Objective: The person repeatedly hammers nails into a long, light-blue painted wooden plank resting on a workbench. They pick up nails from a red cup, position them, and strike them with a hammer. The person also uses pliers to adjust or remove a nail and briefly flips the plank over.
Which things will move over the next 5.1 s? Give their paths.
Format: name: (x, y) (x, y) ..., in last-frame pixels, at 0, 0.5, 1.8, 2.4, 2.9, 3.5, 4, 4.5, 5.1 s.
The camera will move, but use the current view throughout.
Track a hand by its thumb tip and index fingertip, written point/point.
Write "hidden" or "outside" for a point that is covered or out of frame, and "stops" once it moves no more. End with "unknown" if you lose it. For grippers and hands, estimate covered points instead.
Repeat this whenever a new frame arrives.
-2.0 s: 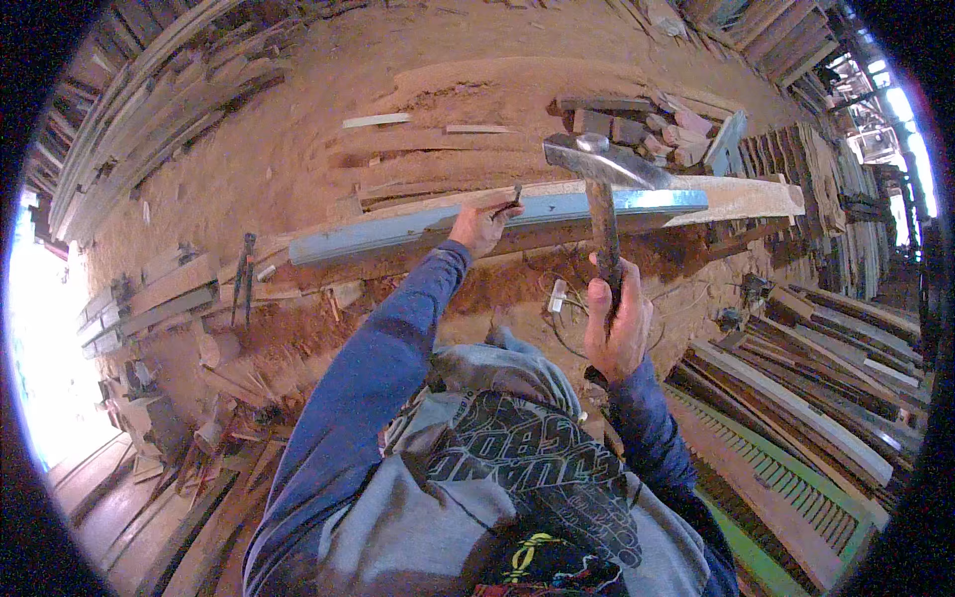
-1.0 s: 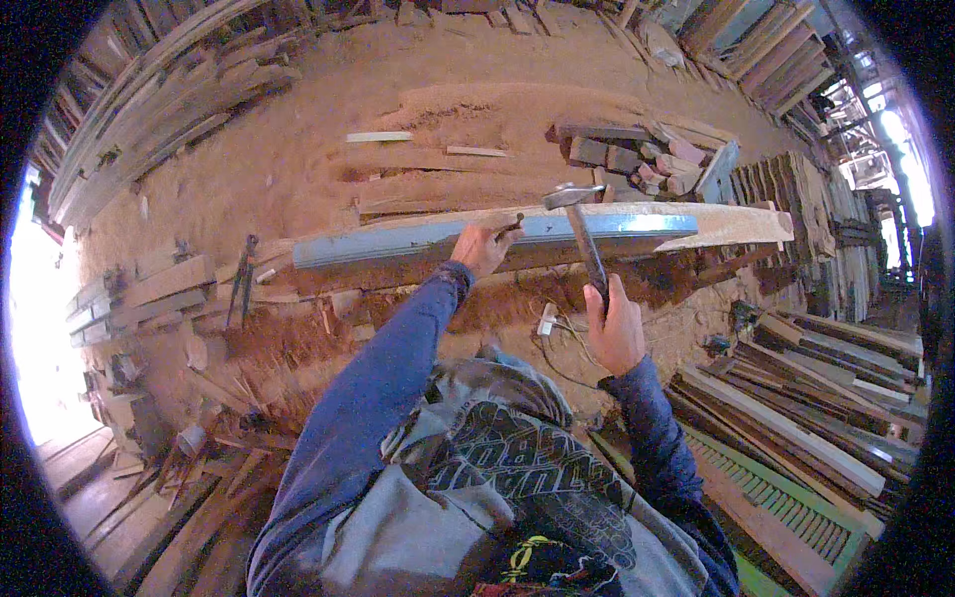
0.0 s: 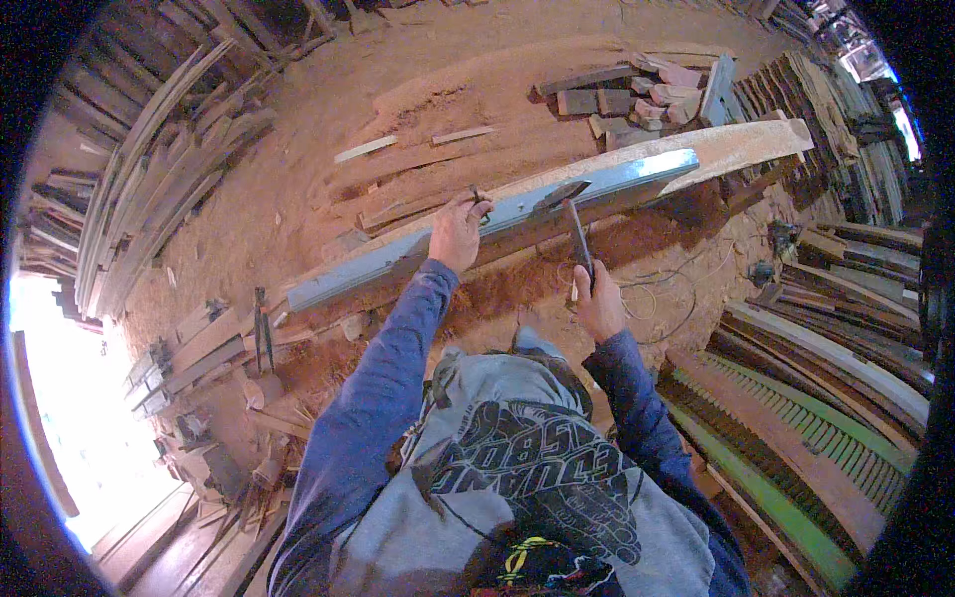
hammer: (579, 236) (583, 232) (630, 206) (641, 250) (686, 241) (644, 250) (697, 266) (673, 226) (624, 189)
thin metal nail punch: (479, 204) (488, 202) (509, 203) (527, 181) (538, 192) (539, 198) (552, 190) (488, 197) (500, 191)
left hand: (481, 207)/(484, 207) (487, 211)/(492, 206) (505, 211)/(512, 206) (533, 188)/(528, 185) (532, 201)/(544, 193) (524, 205)/(545, 195) (549, 192)/(544, 191) (482, 190)/(483, 190) (497, 191)/(495, 192)
right hand: (579, 267)/(586, 272) (580, 273)/(586, 273) (610, 264)/(603, 271) (611, 298)/(603, 300) (622, 289)/(620, 283) (619, 285)/(625, 286) (653, 307)/(644, 314) (651, 270)/(647, 269) (625, 246)/(625, 249)

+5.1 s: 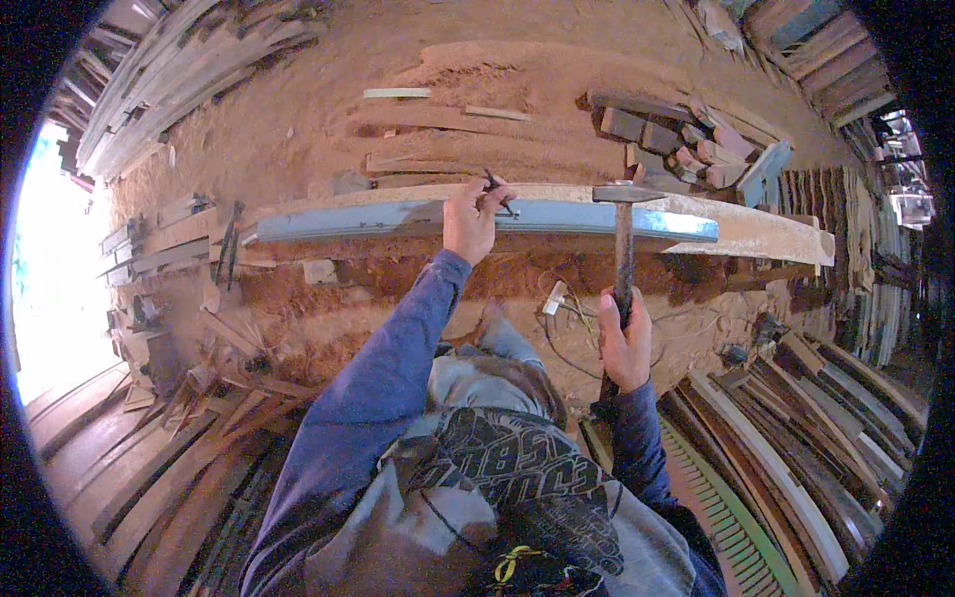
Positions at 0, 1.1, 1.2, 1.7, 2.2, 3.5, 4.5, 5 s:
hammer: (624, 254) (582, 239) (653, 311) (651, 250) (734, 262) (672, 248) stops
thin metal nail punch: (500, 193) (527, 204) (528, 205) (523, 204) (487, 196) hidden hidden hidden
long-handled pincer pliers: (227, 243) (227, 243) (227, 243) (227, 243) (227, 243) (235, 235) (305, 270) (483, 292)
left hand: (497, 191)/(495, 191) (520, 216)/(530, 204) (522, 217)/(530, 206) (523, 212)/(521, 206) (473, 178)/(481, 183) (245, 254)/(228, 249) (311, 296)/(326, 265) (405, 272)/(414, 209)
right hand: (605, 299)/(605, 301) (613, 297)/(623, 288) (604, 297)/(617, 284) (644, 282)/(640, 280) (705, 277)/(720, 274) (494, 302)/(497, 293) (346, 286)/(354, 288) (489, 340)/(485, 315)

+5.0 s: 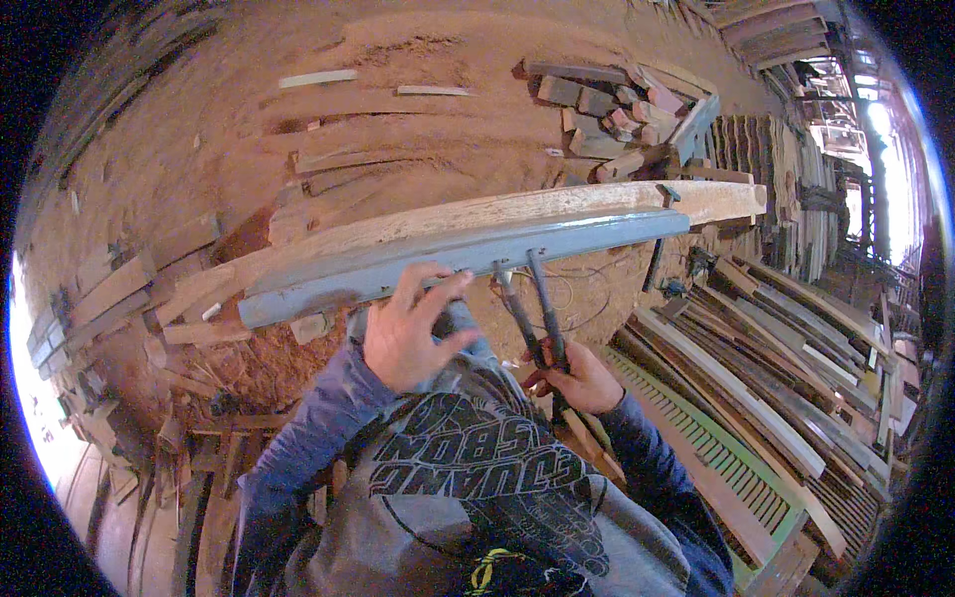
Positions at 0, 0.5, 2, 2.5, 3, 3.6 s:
long-handled pincer pliers: (543, 340) (569, 339) (595, 256) (597, 261) (585, 259) (595, 265)
left hand: (472, 344)/(475, 279) (544, 359)/(557, 306) (387, 251)/(358, 230) (373, 248)/(349, 236) (360, 251)/(336, 240) (350, 254)/(330, 248)
right hand: (545, 374)/(534, 352) (612, 341)/(562, 317) (628, 280)/(622, 262) (631, 288)/(611, 259) (624, 288)/(615, 261) (609, 285)/(611, 274)

